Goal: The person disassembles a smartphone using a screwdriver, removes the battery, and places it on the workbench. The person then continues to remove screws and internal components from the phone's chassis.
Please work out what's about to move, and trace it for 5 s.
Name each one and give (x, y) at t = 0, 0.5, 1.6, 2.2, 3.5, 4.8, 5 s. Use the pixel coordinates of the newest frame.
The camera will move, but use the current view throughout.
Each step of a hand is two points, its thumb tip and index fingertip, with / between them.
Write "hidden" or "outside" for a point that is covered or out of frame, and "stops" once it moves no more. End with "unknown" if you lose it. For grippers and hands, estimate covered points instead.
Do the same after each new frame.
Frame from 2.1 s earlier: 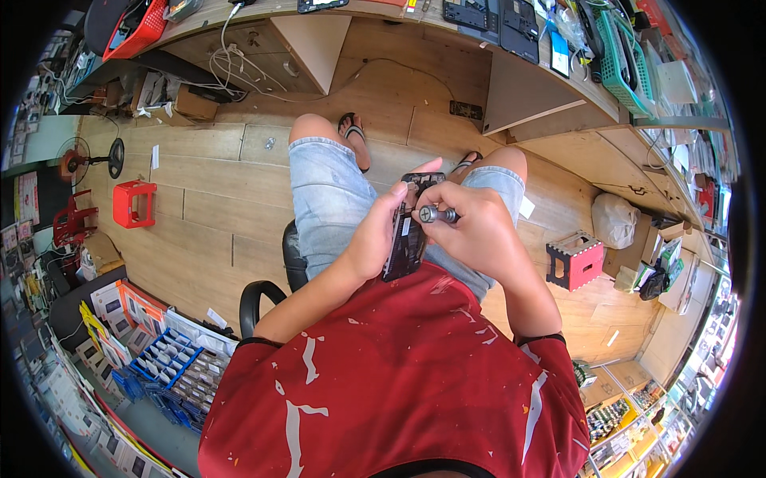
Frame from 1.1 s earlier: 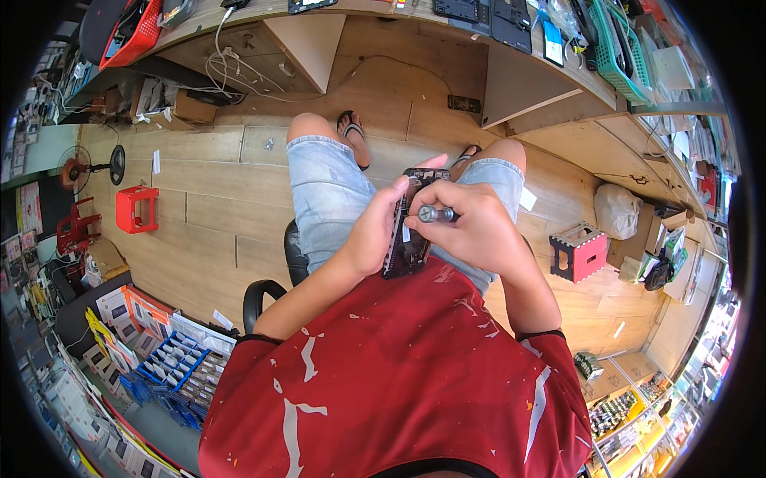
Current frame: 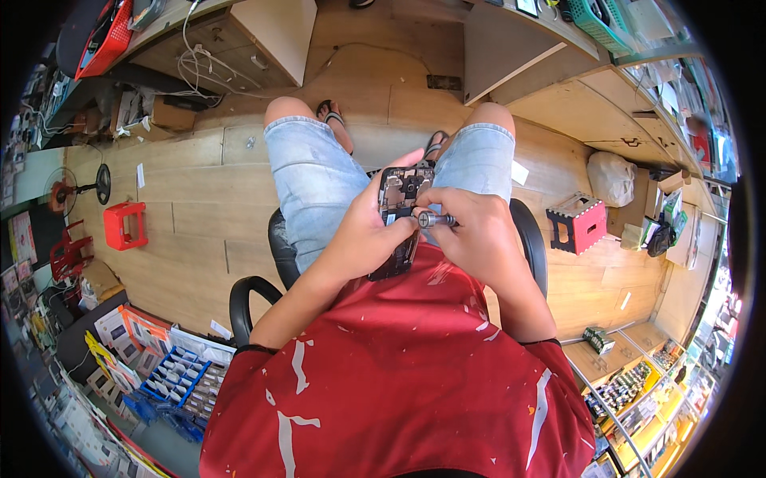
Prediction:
gray precision screwdriver: (437, 220) (436, 213) (435, 239) (430, 228) (463, 209) (457, 209) (456, 211)
black phone battery with orange label: (399, 247) (389, 251) (389, 232) stops
left hand: (415, 222)/(418, 155) (394, 222)/(411, 170) (407, 246)/(412, 180) (406, 252)/(421, 170) (407, 245)/(413, 157) stops
right hand: (430, 217)/(429, 203) (418, 230)/(419, 222) (419, 235)/(413, 224) (424, 227)/(411, 206) (469, 212)/(448, 198) (465, 209)/(440, 196) (464, 212)/(440, 199)

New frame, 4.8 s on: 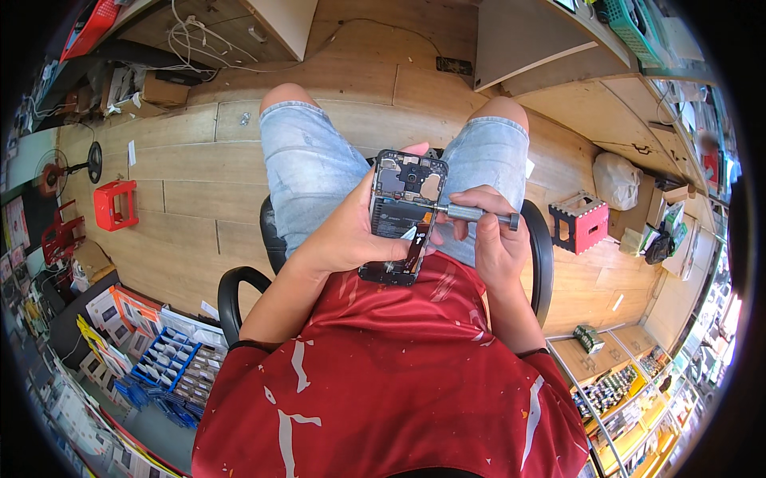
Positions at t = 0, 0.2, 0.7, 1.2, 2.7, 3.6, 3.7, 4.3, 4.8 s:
gray precision screwdriver: (474, 215) (473, 218) (470, 218) (465, 212) (505, 213) (473, 216) (473, 216) (461, 211) (456, 210)
left hand: (410, 255)/(423, 151) (409, 254)/(424, 153) (410, 255)/(423, 153) (419, 254)/(423, 151) (413, 250)/(421, 146) (414, 252)/(421, 148) (415, 249)/(421, 148) (414, 232)/(417, 147) (406, 201)/(410, 150)
right hand: (484, 217)/(455, 198) (483, 221)/(455, 201) (473, 224)/(453, 202) (479, 211)/(448, 195) (525, 215)/(489, 200) (484, 226)/(461, 204) (482, 226)/(460, 204) (468, 225)/(455, 197) (466, 225)/(453, 199)

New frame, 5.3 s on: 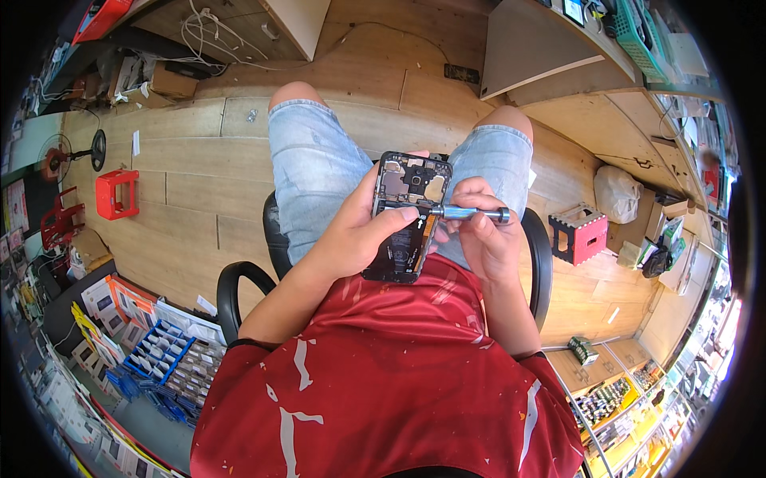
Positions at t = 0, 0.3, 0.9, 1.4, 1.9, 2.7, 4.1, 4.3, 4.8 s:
opened black smartphone chassis: (405, 217) (405, 217) (406, 215) (406, 215) (405, 212) (408, 182) (412, 179) (418, 153) (436, 138)
gray precision screwdriver: (464, 213) (501, 208) (451, 224) (440, 217) (423, 223) (431, 169) (550, 67) (520, 146) (520, 151)
black phone battery with orange label: (401, 238) (401, 237) (401, 240) (401, 240) (401, 236) (407, 203) (411, 199) (420, 171) (437, 160)
left hand: (413, 209)/(422, 156) (410, 211)/(420, 154) (409, 217)/(417, 149) (398, 218)/(415, 150) (389, 199)/(417, 147) (380, 141)/(427, 120) (376, 134)/(429, 99) (399, 151)/(423, 69) (446, 166)/(442, 53)
right hand: (477, 222)/(460, 201) (523, 201)/(493, 198) (418, 226)/(418, 205) (419, 223)/(414, 210) (423, 226)/(414, 210) (436, 179)/(435, 157) (524, 44)/(511, 45) (489, 134)/(484, 109) (479, 126)/(481, 95)

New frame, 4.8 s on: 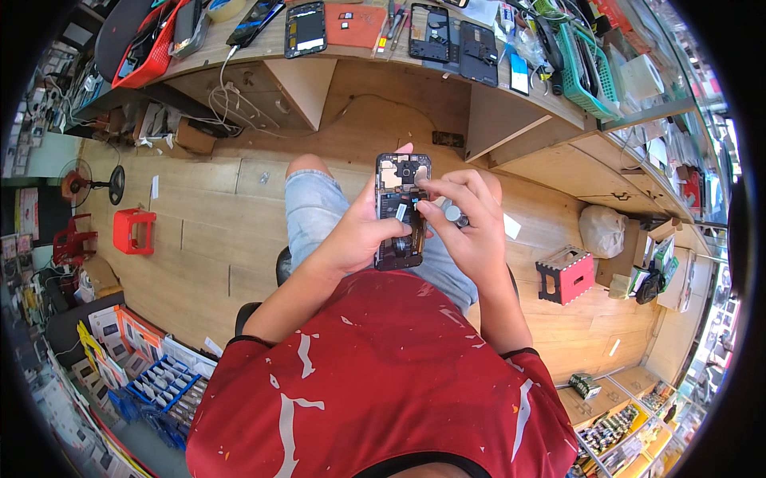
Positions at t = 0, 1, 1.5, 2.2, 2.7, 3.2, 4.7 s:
opened black smartphone chassis: (401, 212) (395, 212) (387, 215) (361, 213) (368, 219) (369, 227) (364, 249)
gray precision screwdriver: (456, 216) (427, 209) (430, 211) (445, 213) (464, 202) (443, 208) (430, 264)
black phone battery with orange label: (402, 227) (406, 229) (408, 229) (402, 223) (417, 207) (394, 225) (387, 249)
blue plastic film: hidden hidden hidden (402, 220) (419, 203) (397, 221) (393, 257)
left hand: (407, 231)/(406, 148) (414, 218)/(394, 155) (408, 219)/(384, 158) (366, 196)/(365, 154) (360, 194)/(383, 162) (376, 221)/(385, 176) (374, 247)/(374, 194)
right hand: (428, 202)/(426, 182) (418, 203)/(396, 196) (422, 199)/(395, 188) (420, 203)/(410, 201) (443, 190)/(436, 207) (419, 198)/(415, 211) (407, 242)/(416, 237)

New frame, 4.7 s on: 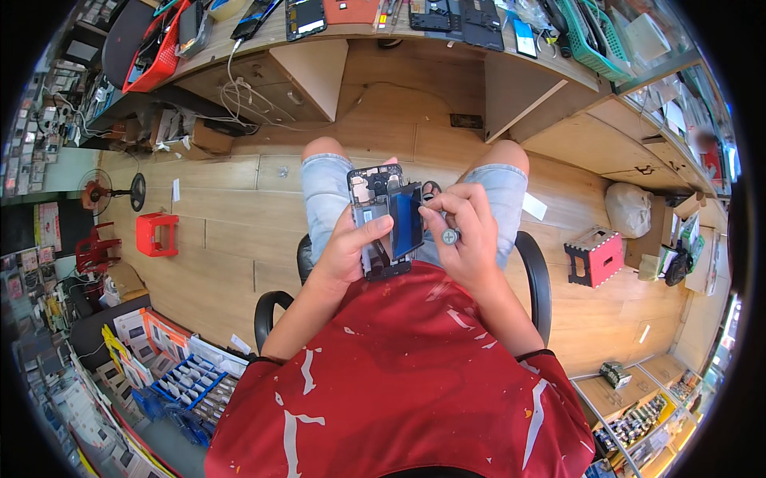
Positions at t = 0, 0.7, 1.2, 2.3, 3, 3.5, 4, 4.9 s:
opened black smartphone chassis: (379, 222) (351, 204) (372, 209) (365, 206) (358, 195) (365, 190) (368, 191) (374, 195)
gray precision screwdriver: (450, 234) (461, 259) (610, 122) (534, 159) (432, 196) (461, 177) (461, 180) (435, 202)
black phone battery with orange label: (403, 221) (352, 189) (379, 199) (380, 198) (392, 178) (423, 158) (424, 164) (384, 197)
blue plastic film: (407, 222) (431, 195) (582, 86) (576, 87) hidden hidden hidden hidden
left hand: (389, 218)/(387, 167) (326, 183)/(335, 158) (353, 192)/(365, 162) (360, 201)/(362, 156) (347, 177)/(352, 153) (349, 198)/(367, 155) (378, 209)/(365, 155) (396, 217)/(373, 157)
right hand: (424, 212)/(434, 206) (430, 234)/(447, 223) (598, 102)/(596, 105) (508, 145)/(508, 144) (405, 190)/(413, 170) (435, 170)/(432, 163) (436, 173)/(438, 164) (398, 210)/(403, 166)

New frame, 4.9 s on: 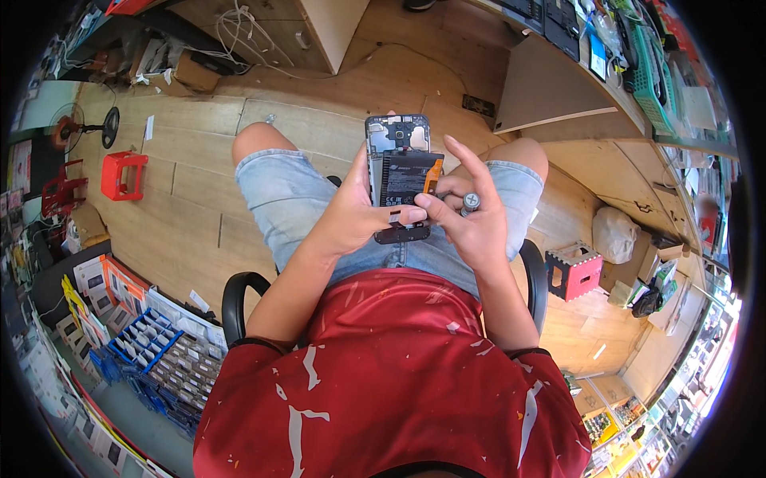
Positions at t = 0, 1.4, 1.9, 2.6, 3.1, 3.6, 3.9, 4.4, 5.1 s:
opened black smartphone chassis: (399, 179) (401, 184) (403, 186) (404, 187) (404, 189) (410, 194) (417, 198) (415, 204) (421, 209)
gray precision screwdriver: (469, 204) (470, 198) (472, 194) (468, 207) (470, 205) (477, 195) (478, 186) (469, 182) (473, 191)
black phone battery with orange label: (409, 184) (404, 196) (404, 198) (404, 203) (403, 205) (410, 212) (413, 217) (412, 226) (415, 234)
left hand: (424, 215)/(402, 131) (420, 211)/(407, 145) (419, 198)/(408, 146) (414, 193)/(407, 146) (413, 193)/(409, 151) (420, 202)/(417, 152) (403, 182)/(422, 161) (401, 191)/(419, 163) (404, 202)/(422, 169)
right hand: (422, 203)/(441, 152) (425, 199)/(428, 165) (432, 197)/(432, 166) (430, 199)/(432, 165) (428, 199)/(440, 164) (433, 198)/(453, 153) (435, 193)/(451, 150) (419, 192)/(441, 151) (423, 193)/(448, 157)

